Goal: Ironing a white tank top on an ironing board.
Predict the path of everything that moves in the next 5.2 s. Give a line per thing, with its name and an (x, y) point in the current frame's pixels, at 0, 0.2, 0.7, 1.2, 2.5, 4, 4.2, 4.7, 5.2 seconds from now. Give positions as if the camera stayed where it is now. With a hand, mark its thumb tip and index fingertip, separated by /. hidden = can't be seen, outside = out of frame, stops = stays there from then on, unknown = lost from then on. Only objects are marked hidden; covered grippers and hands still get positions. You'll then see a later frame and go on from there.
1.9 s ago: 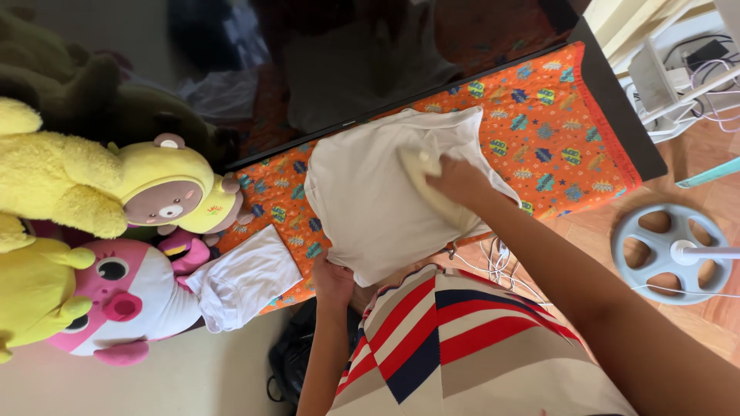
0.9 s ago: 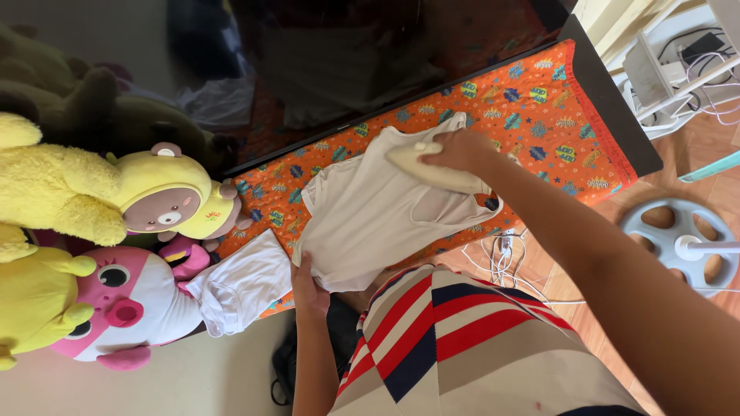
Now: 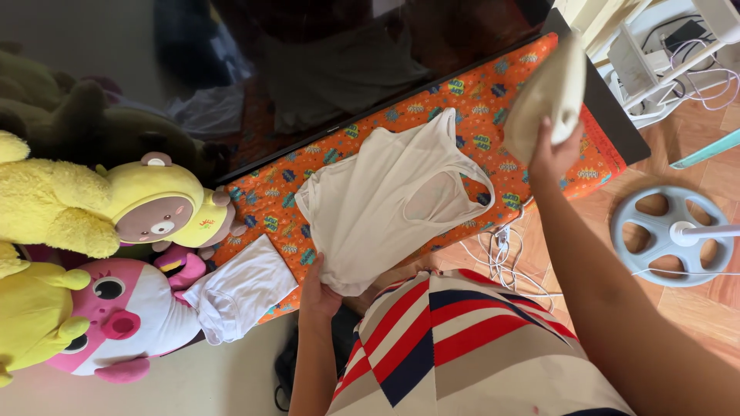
cream clothes iron: (548, 104) (560, 128) (564, 159) (564, 159) (564, 159) (517, 142) (441, 214) (387, 235) (398, 236)
white tank top: (384, 199) (387, 199) (388, 212) (372, 234) (399, 217) (398, 230) (388, 234) (380, 219) (403, 209)
left hand: (321, 256)/(332, 251) (346, 266)/(353, 263) (324, 272)/(332, 265) (285, 265)/(301, 250) (333, 301)/(326, 296) (337, 278)/(336, 281) (330, 284)/(330, 285) (331, 290)/(324, 288) (345, 201)/(334, 199)
right hand: (548, 116)/(563, 113) (550, 151)/(569, 147) (522, 213)/(537, 214) (457, 158)/(456, 152) (529, 241)/(544, 232) (522, 169)/(535, 147) (443, 221)/(457, 195) (379, 237)/(393, 215) (394, 246)/(409, 222)

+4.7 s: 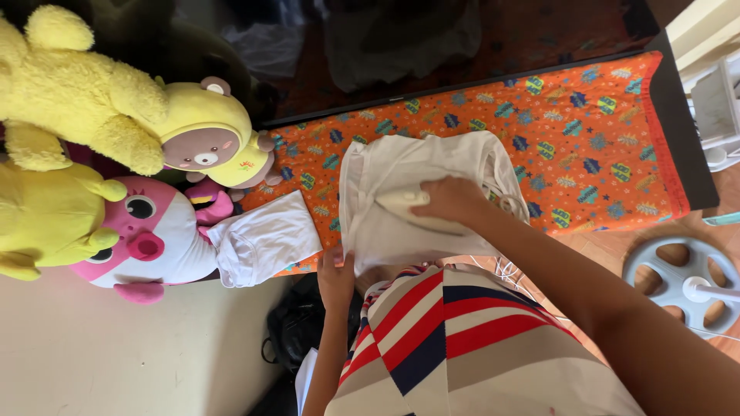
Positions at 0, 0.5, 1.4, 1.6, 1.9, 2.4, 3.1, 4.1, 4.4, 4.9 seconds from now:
cream clothes iron: (421, 208) (433, 211) (418, 194) (424, 228) (494, 195) (524, 193) (611, 164) (604, 158) stops
white tank top: (416, 191) (438, 186) (458, 205) (448, 199) (443, 204) (435, 203) (432, 202) (446, 92) (470, 116) (415, 185)
left hand: (348, 252)/(341, 250) (378, 167)/(366, 163) (361, 229)/(362, 226) (370, 243)/(367, 239) (375, 239)/(363, 233) (367, 234)/(360, 233) (354, 233)/(366, 234) (250, 91)/(271, 64) (252, 118)/(248, 104) (314, 197)/(304, 191)
right hand: (412, 208)/(427, 189) (426, 220)/(444, 200) (406, 203)/(429, 190) (421, 235)/(434, 214) (485, 187)/(510, 186) (527, 176)/(544, 174) (597, 184)/(623, 175) (707, 40)/(720, 24) (649, 184)/(658, 175) (506, 256)/(512, 245)

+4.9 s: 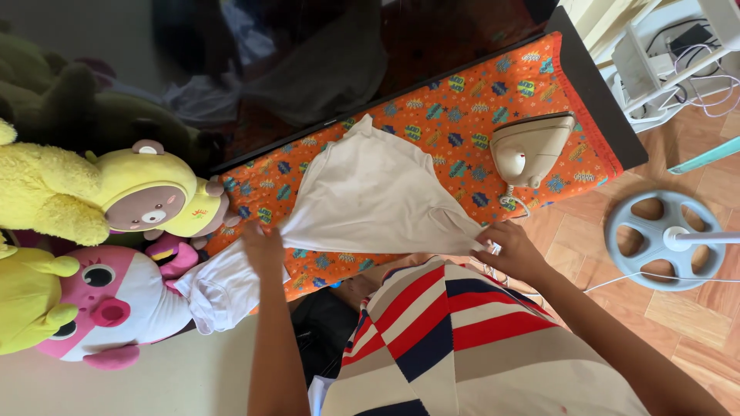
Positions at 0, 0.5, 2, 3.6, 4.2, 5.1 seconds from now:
white tank top: (376, 199) (369, 192) (375, 189) (389, 77) (391, 165) (387, 164)
left hand: (284, 225)/(274, 221) (311, 201)/(310, 186) (314, 255)/(304, 249) (196, 147)/(189, 147) (349, 209)/(347, 204) (352, 233)/(352, 233)
right hand: (475, 252)/(479, 240) (457, 177)/(456, 154) (454, 208)/(467, 188) outside (484, 209)/(486, 205) (487, 209)/(493, 209)

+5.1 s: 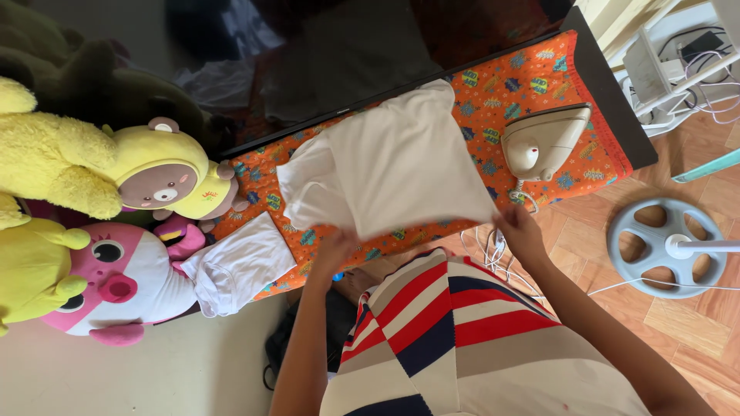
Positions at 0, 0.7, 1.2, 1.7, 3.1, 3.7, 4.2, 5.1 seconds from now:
cream clothes iron: (542, 142) (507, 165) (421, 200) (395, 195) (578, 93) (567, 135) stops
white tank top: (393, 168) (398, 173) (388, 166) (389, 164) (393, 173) (377, 179) (358, 201) (364, 173)
left hand: (354, 238)/(355, 238) (303, 209)/(295, 200) (330, 232)/(325, 233) (365, 248)/(356, 259) (350, 253)/(344, 260) (386, 245)/(380, 238) (406, 242)/(408, 222) (269, 203)/(257, 193)
right hand: (495, 216)/(501, 216) (502, 168)/(525, 144) (413, 206)/(420, 178) (384, 202)/(391, 181) (555, 120)/(577, 111) (457, 214)/(465, 209) (412, 188)/(413, 157) (412, 284)/(391, 257)

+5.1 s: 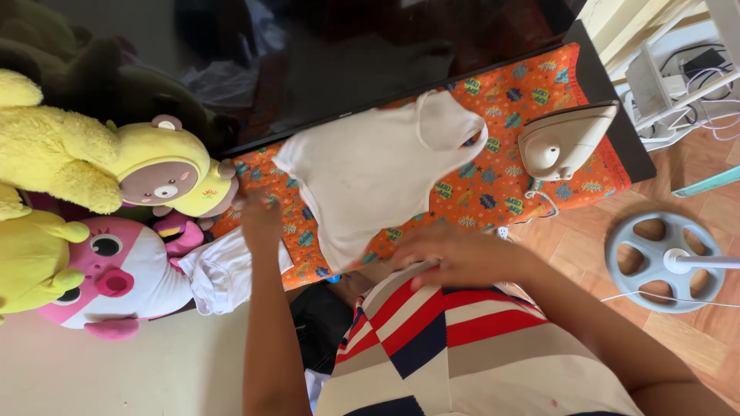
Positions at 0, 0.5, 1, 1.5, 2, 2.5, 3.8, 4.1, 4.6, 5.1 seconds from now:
cream clothes iron: (563, 142) (563, 142) (563, 142) (563, 142) (563, 142) (563, 142) (494, 181) (421, 228) (379, 225) (394, 192)
white tank top: (376, 173) (370, 168) (373, 162) (351, 100) (384, 137) (402, 140) (402, 173) (407, 169) (404, 165) (412, 160)
left hand: (278, 201)/(268, 190) (332, 242)/(325, 248) (302, 231)/(300, 233) (182, 115)/(181, 113) (228, 92)/(206, 71) (323, 221)/(323, 213) (346, 248)/(342, 248) (349, 254)/(344, 251) (350, 258)/(343, 253) (353, 259)/(346, 251)
right hand: (418, 284)/(398, 257) (440, 191)/(451, 184) (434, 165)/(439, 163) (491, 36)/(500, 27) (483, 35)/(490, 22) (490, 163)/(491, 155) (503, 183)/(524, 163) (415, 232)/(429, 211) (375, 230)/(386, 210) (374, 185)/(391, 168)

